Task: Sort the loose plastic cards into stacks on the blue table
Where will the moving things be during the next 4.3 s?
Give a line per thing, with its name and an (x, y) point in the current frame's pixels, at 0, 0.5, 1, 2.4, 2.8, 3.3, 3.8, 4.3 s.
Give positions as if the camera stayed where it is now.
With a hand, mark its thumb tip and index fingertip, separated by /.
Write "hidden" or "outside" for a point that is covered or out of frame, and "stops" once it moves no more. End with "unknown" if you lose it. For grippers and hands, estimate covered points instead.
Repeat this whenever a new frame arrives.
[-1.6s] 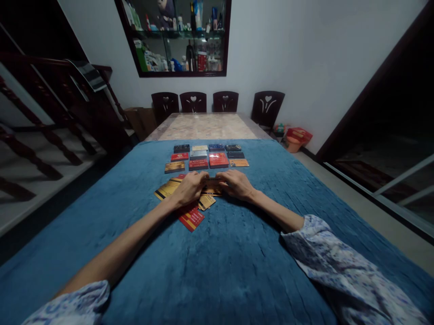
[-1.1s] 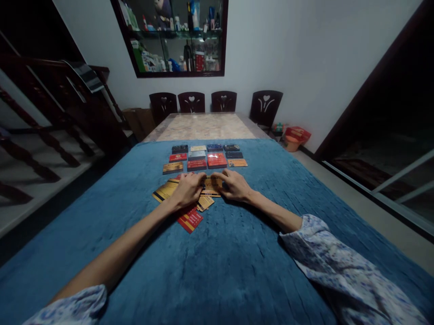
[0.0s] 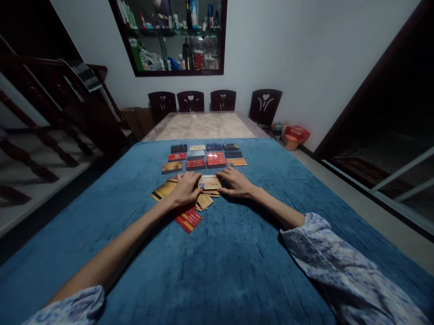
gold cards with blue print: (210, 182) (210, 182) (210, 182) (235, 166) (238, 161) stops
left hand: (200, 189)/(203, 179) (201, 188)/(201, 182) (201, 188)/(202, 182) (226, 171)/(227, 165) (230, 167)/(229, 163) stops
right hand: (217, 190)/(214, 177) (220, 189)/(215, 179) (220, 189)/(215, 179) (244, 172)/(239, 163) (245, 167)/(242, 161) stops

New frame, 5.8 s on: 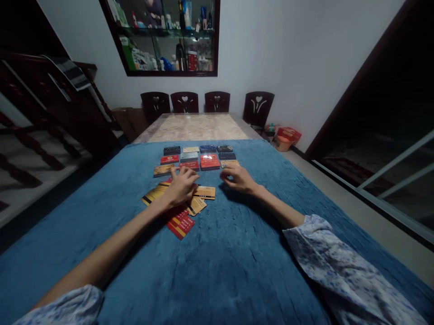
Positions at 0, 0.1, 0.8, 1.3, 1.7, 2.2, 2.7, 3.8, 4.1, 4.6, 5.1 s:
gold cards with blue print: (205, 192) (205, 192) (205, 193) (204, 191) (207, 186) (209, 187) (208, 186) (207, 186) (207, 186) (207, 185) (212, 183)
left hand: (196, 185)/(201, 181) (195, 186)/(200, 182) (195, 197)/(197, 196) (192, 192)/(198, 192) (197, 189)/(201, 187) (198, 191)/(204, 181) (197, 191)/(201, 180) (197, 193)/(200, 183) (196, 193)/(200, 184) (197, 193)/(200, 183) (203, 191)/(205, 182)
right hand: (223, 177)/(221, 180) (222, 180)/(219, 182) (210, 202)/(210, 194) (213, 190)/(211, 191) (217, 182)/(214, 183) (218, 183)/(215, 183) (219, 191)/(213, 181) (215, 192)/(212, 180) (214, 192)/(212, 180) (214, 192)/(212, 180) (220, 189)/(217, 178)

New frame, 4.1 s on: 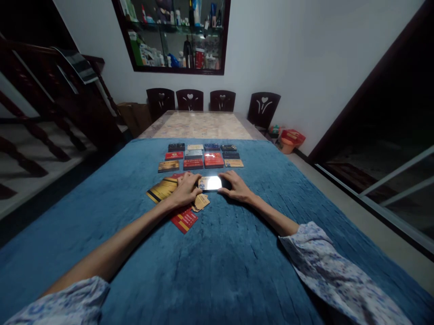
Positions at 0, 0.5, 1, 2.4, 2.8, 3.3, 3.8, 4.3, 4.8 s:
gold cards with blue print: (210, 183) (211, 183) (216, 181) (236, 164) stops
left hand: (199, 190)/(203, 181) (200, 190)/(203, 180) (206, 188)/(208, 179) (227, 171)/(227, 167) (226, 167)/(227, 164) stops
right hand: (217, 190)/(215, 178) (217, 189)/(216, 178) (223, 187)/(220, 176) (241, 171)/(238, 163) stops

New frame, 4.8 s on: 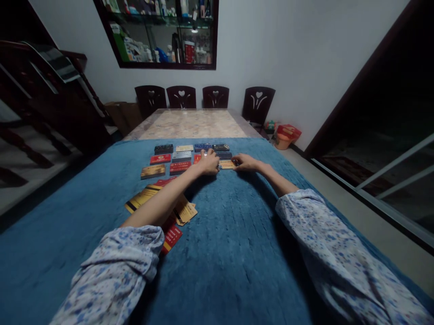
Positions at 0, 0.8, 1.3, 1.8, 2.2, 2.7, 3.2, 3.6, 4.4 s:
gold cards with black stripe: (140, 199) (140, 199) (140, 199) (140, 199) (140, 199) (135, 210) (133, 211) (128, 212) (122, 210)
left hand: (217, 169)/(217, 165) (202, 169)/(208, 162) (182, 175)/(187, 169) (155, 188)/(165, 182) (138, 199)/(148, 196) (134, 209)/(148, 198) (132, 212)/(146, 200) (129, 213)/(141, 203) (119, 205)/(128, 206)
right hand: (234, 169)/(230, 163) (235, 165)/(233, 164) (226, 166)/(224, 168) (203, 176)/(200, 179) (177, 186)/(174, 188) (151, 205)/(149, 200) (148, 212)/(150, 206) (146, 218)/(148, 208) (143, 202)/(143, 205)

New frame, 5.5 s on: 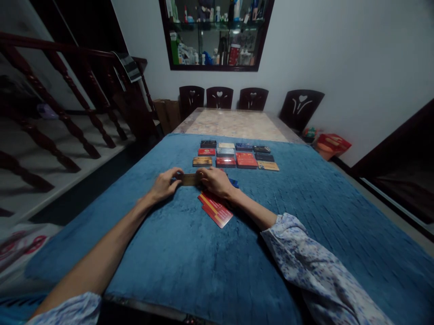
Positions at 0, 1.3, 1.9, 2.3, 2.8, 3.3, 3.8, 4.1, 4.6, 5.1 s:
gold cards with black stripe: (191, 180) (191, 178) (193, 179) (195, 176) (201, 164) (203, 160) stops
left hand: (180, 181)/(183, 176) (182, 186)/(185, 172) (183, 186)/(186, 174) (185, 182)/(190, 172) (190, 170)/(195, 161) (194, 165)/(197, 156) (194, 165)/(196, 158) stops
right hand: (203, 179)/(197, 173) (202, 186)/(199, 174) (202, 186)/(202, 177) (205, 183)/(205, 177) (209, 172)/(210, 165) (213, 166)/(212, 162) stops

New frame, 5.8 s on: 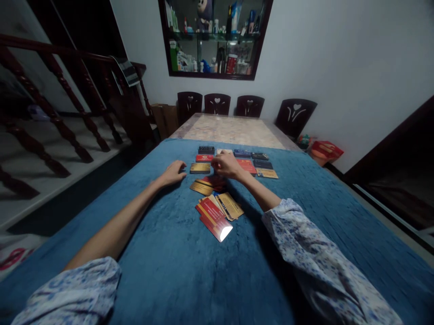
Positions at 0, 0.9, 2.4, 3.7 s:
left hand: (186, 175)/(186, 169) (192, 186)/(196, 181) (194, 192)/(197, 193) (190, 184)/(193, 183)
right hand: (217, 167)/(212, 168) (214, 185)/(212, 183) (210, 195)/(209, 192) (213, 184)/(208, 180)

